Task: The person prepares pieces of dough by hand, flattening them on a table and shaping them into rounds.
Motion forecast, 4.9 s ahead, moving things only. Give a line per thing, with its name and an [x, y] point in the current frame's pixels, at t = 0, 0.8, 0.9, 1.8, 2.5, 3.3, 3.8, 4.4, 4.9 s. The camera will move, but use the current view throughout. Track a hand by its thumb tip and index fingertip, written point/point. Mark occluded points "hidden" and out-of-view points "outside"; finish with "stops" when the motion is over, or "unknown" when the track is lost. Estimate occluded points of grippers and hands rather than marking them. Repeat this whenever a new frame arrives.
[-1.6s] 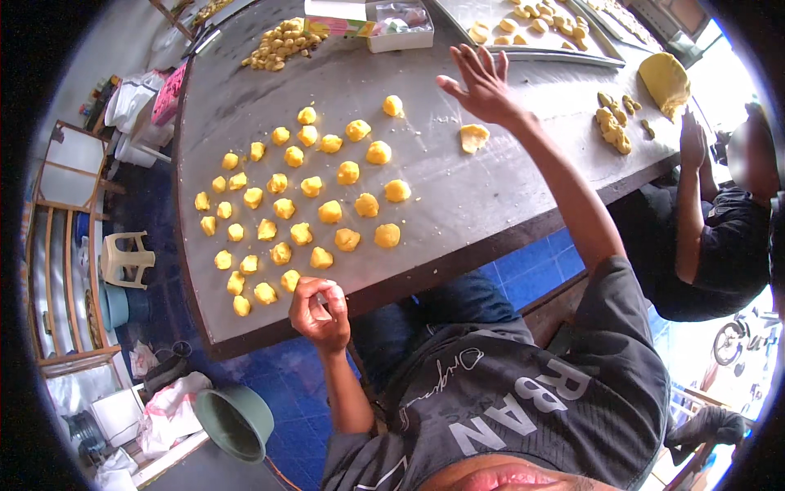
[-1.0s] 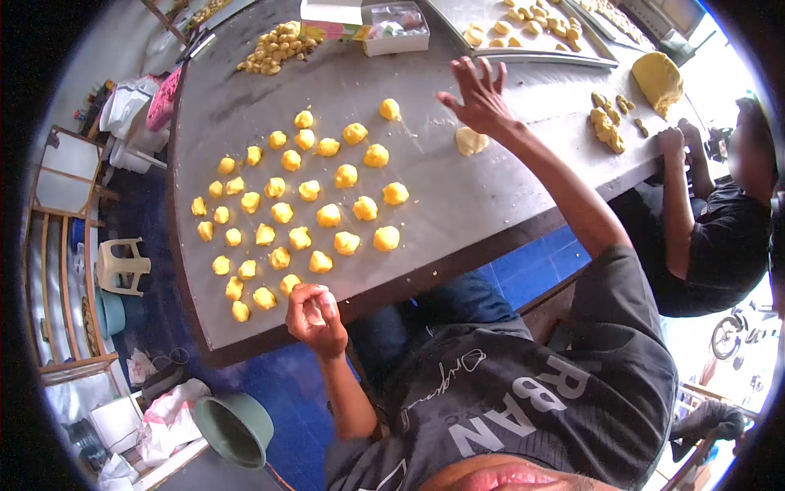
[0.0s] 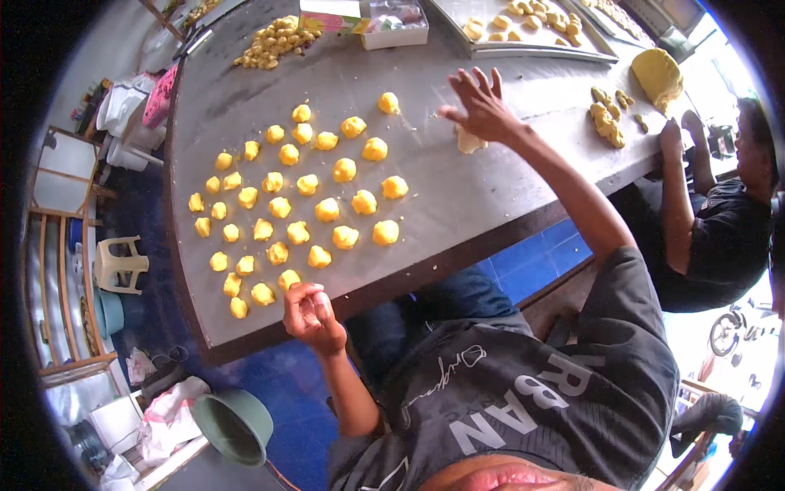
pale dough piece: [470, 139] [468, 138] [467, 139] [383, 257] [369, 251] [366, 263] stops
yellow dough ball: [388, 103] [388, 103] [388, 103] [388, 103] [396, 100] [365, 244] stops
left hand: [318, 295]/[314, 289] [318, 291]/[316, 286] [318, 291]/[315, 286] [420, 249]/[403, 236] [402, 227]/[384, 238] [395, 235]/[381, 240] [401, 233]/[386, 238] [401, 234]/[383, 230] [406, 239]/[389, 237]
right hand: [439, 112]/[452, 77] [472, 130]/[458, 114] [473, 130]/[460, 114] [402, 254]/[375, 244] [379, 111]/[388, 87] [368, 268]/[359, 192] [368, 255]/[358, 183] [373, 257]/[356, 185] [366, 255]/[348, 198]

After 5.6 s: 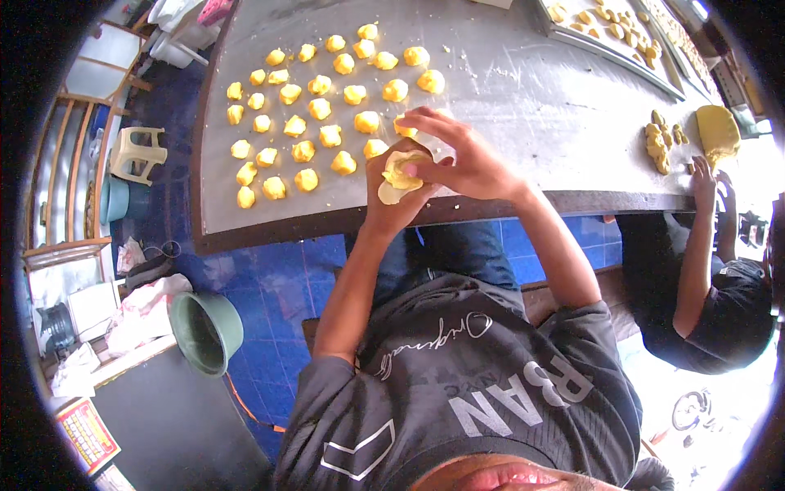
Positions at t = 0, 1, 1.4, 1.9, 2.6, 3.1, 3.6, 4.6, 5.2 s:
left hand: [445, 171]/[430, 164] [445, 169]/[427, 166] [446, 171]/[433, 163] [435, 159]/[416, 163] [438, 169]/[419, 162] [444, 168]/[416, 164] [423, 155]/[407, 162] [430, 159]/[410, 162] [438, 163]/[415, 165]
right hand: [412, 173]/[398, 122] [401, 174]/[404, 108] [416, 175]/[403, 138] [413, 239]/[405, 187] [411, 201]/[406, 176] [425, 182]/[427, 166] [384, 236]/[400, 189] [395, 188]/[423, 122] [402, 208]/[421, 117]

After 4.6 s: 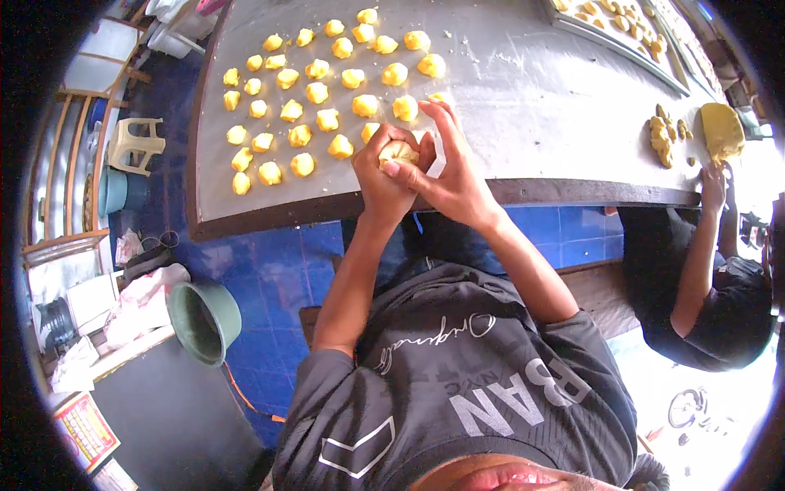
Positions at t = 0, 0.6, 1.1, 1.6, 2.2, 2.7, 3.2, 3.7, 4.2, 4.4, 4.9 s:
pale dough piece: [397, 155] [399, 153] [395, 150] [401, 148] [402, 153] [393, 152] [397, 155] [402, 169] stops
left hand: [430, 143]/[408, 146] [438, 147]/[413, 149] [441, 153]/[417, 153] [353, 116]/[414, 130] [350, 115]/[420, 148] [365, 112]/[408, 148] [348, 122]/[414, 150] [338, 136]/[424, 148] [339, 140]/[430, 146] [340, 140]/[431, 163] [338, 135]/[419, 168]
right hand: [392, 172]/[422, 105] [400, 193]/[420, 99] [430, 196]/[421, 115] [406, 178]/[394, 134] [400, 165]/[412, 101] [406, 171]/[409, 103] [401, 176]/[400, 118] [413, 203]/[404, 173] [413, 201]/[398, 176] [415, 222]/[407, 181] [419, 201]/[422, 138]

